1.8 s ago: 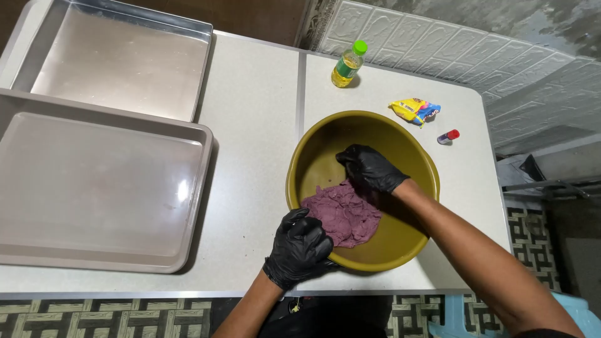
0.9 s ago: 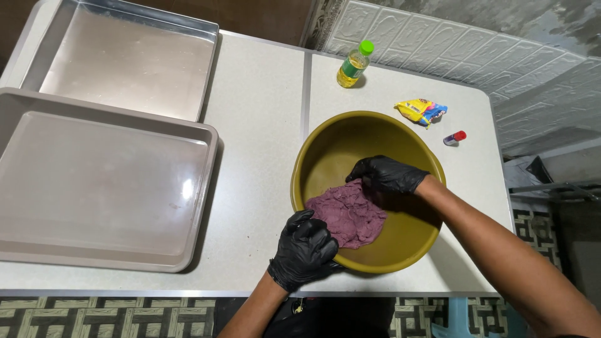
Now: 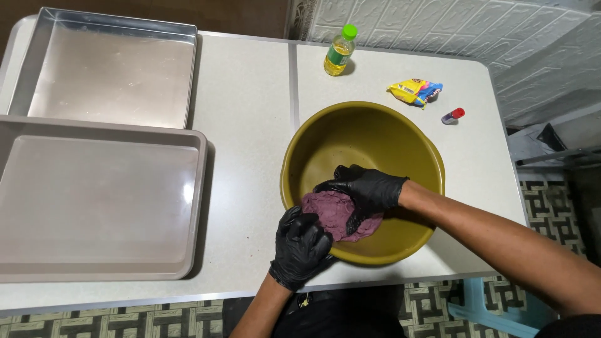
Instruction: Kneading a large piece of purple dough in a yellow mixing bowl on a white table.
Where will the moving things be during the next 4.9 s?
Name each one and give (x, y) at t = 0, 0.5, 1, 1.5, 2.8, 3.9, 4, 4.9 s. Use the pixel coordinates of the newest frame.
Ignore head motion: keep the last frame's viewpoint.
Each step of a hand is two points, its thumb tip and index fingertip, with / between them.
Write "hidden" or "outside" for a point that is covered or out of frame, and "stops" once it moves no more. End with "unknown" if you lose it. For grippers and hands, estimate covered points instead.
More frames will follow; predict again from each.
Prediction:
yellow mixing bowl: (362, 183) (362, 187) (358, 184) (364, 186) (360, 190) (371, 207) (373, 206) (368, 196)
purple dough: (342, 214) (338, 222) (342, 217) (341, 208) (352, 215) (354, 238) (364, 235) (356, 221)
left hand: (332, 254)/(323, 243) (341, 262)/(322, 250) (348, 262)/(329, 252) (348, 254)/(331, 251) (345, 251)/(343, 258) (325, 249)/(330, 261) (325, 253)/(333, 267) (331, 247)/(337, 264)
right hand: (347, 234)/(319, 187) (348, 218)/(323, 202) (366, 233)/(350, 214) (349, 244)/(351, 236) (358, 177)/(347, 171) (365, 239)/(346, 213) (367, 208)/(352, 194) (384, 224)/(386, 225)

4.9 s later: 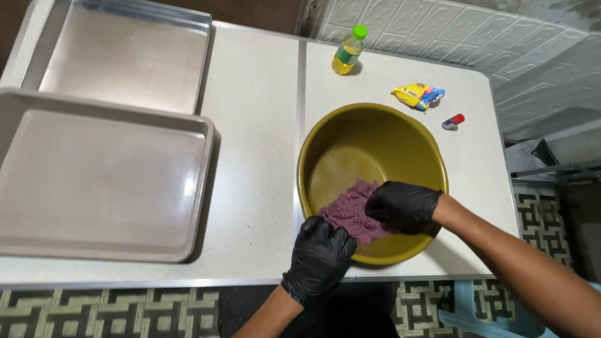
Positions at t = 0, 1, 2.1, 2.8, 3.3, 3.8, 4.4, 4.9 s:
yellow mixing bowl: (372, 184) (370, 183) (371, 182) (370, 179) (371, 176) (368, 184) (376, 195) (384, 187)
purple dough: (357, 212) (360, 215) (359, 214) (359, 207) (362, 207) (353, 220) (358, 225) (363, 217)
left hand: (334, 231)/(339, 249) (330, 234)/(340, 250) (332, 232)/(340, 249) (332, 231)/(340, 247) (332, 227)/(340, 243) (347, 239)/(333, 244) (352, 255)/(341, 242) (342, 151)/(339, 132)
right hand: (384, 217)/(386, 218) (350, 191)/(343, 192) (353, 190)/(339, 184) (387, 219)/(390, 214) (366, 190)/(364, 195) (332, 194)/(339, 188) (337, 214)/(328, 201) (386, 197)/(388, 185)

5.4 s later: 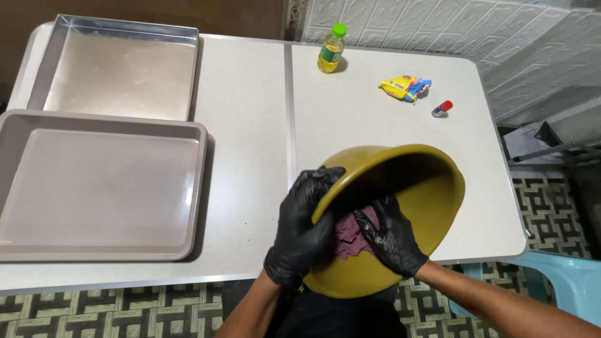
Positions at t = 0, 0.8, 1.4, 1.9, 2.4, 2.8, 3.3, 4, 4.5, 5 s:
yellow mixing bowl: (380, 219) (366, 228) (350, 238) (342, 253) (325, 241) (315, 240) (317, 229) (311, 229) (309, 220) (312, 186)
purple dough: (355, 232) (336, 249) (314, 263) (302, 281) (321, 240) (377, 225) (309, 252) (292, 244) (302, 231) (308, 218)
left hand: (326, 209)/(341, 176) (312, 240)/(312, 227) (291, 250)/(287, 226) (291, 271)/(280, 249) (276, 256)/(260, 227) (267, 230)/(258, 203) (268, 233)/(258, 204) (265, 235)/(259, 224) (267, 218)/(247, 194) (254, 207)/(231, 181)
right hand: (359, 217)/(367, 196) (330, 240)/(349, 217) (303, 249)/(311, 238) (300, 254)/(305, 257) (319, 230)/(300, 219) (317, 266)/(328, 216) (305, 263)/(292, 244) (289, 259)/(287, 227) (292, 252)/(291, 218) (303, 239)/(306, 190)

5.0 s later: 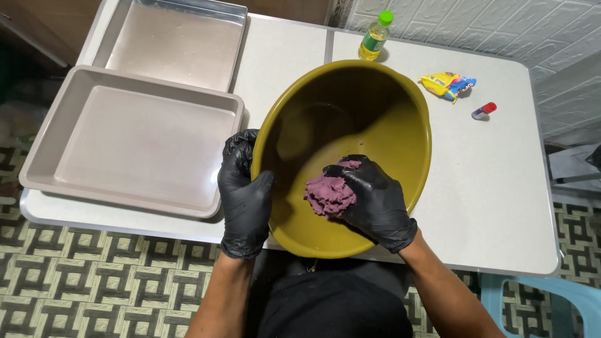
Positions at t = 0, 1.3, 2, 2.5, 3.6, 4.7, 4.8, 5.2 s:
yellow mixing bowl: (341, 158) (340, 158) (340, 155) (355, 156) (336, 149) (347, 156) (339, 153) (329, 156)
purple dough: (332, 192) (322, 186) (320, 181) (369, 181) (380, 143) (336, 187) (326, 185) (323, 197)
left hand: (283, 171)/(266, 141) (308, 156)/(298, 126) (294, 137)/(301, 107) (320, 158)/(329, 138) (298, 128)/(291, 109) (303, 167)/(304, 147) (293, 173)/(290, 150) (295, 209)/(287, 193)
right hand: (324, 213)/(333, 165) (321, 196)/(326, 164) (318, 182)/(325, 149) (347, 188)/(351, 173) (346, 187)/(353, 145) (330, 191)/(344, 162) (317, 192)/(338, 164) (316, 201)/(330, 183)

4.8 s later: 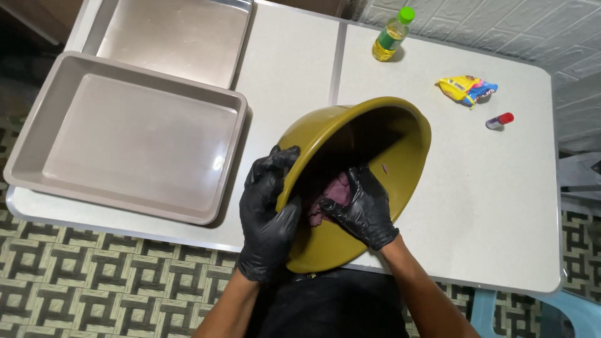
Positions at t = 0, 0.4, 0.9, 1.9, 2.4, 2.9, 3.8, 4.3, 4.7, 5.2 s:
yellow mixing bowl: (351, 178) (342, 187) (341, 199) (345, 182) (351, 185) (348, 185) (348, 204) (349, 205) (351, 202) (366, 199)
purple dough: (331, 196) (327, 209) (322, 225) (346, 172) (348, 190) (341, 197) (329, 208) (325, 223) (326, 218) (340, 214)
left hand: (299, 195)/(298, 174) (301, 239)/(294, 231) (292, 218)/(284, 197) (312, 139)/(315, 119) (334, 148)/(337, 135) (320, 158)/(329, 141) (301, 195)/(307, 169) (284, 221)/(293, 189) (291, 215)/(301, 179) (294, 194)/(315, 156)
right hand: (321, 203)/(344, 175) (320, 212)/(335, 193) (311, 206)/(315, 205) (322, 202)/(317, 176) (348, 173)/(353, 150) (318, 182)/(322, 177) (309, 224)/(330, 185) (311, 229)/(322, 198) (310, 233)/(327, 191) (326, 225)/(337, 186)

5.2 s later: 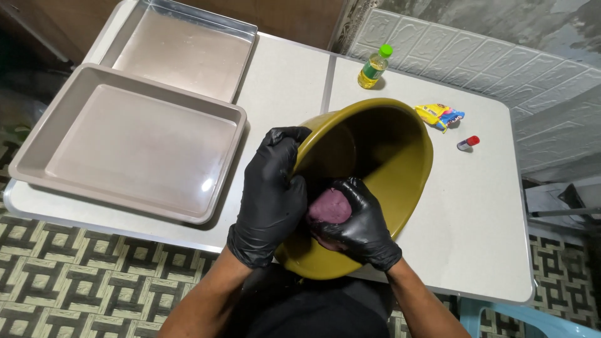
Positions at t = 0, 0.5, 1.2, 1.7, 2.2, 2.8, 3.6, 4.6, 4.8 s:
yellow mixing bowl: (353, 186) (342, 186) (342, 186) (338, 186) (332, 191) (325, 189) (326, 177) (308, 177) (310, 180)
purple dough: (330, 211) (354, 186) (348, 197) (319, 203) (320, 208) (323, 210) (322, 192) (287, 205) (288, 210)
left hand: (291, 182)/(310, 149) (302, 158)/(319, 133) (322, 156)/(335, 132) (297, 165)/(313, 131) (276, 178)/(289, 141) (264, 172)/(274, 141) (274, 167)/(281, 132) (246, 179)/(247, 147) (248, 177)/(250, 142)
right hand: (317, 222)/(327, 186) (338, 201)/(361, 159) (357, 173)/(365, 152) (307, 209)/(317, 189) (307, 210)/(326, 174) (311, 218)/(320, 172) (326, 189)/(336, 152) (278, 214)/(294, 173) (278, 218)/(287, 178)

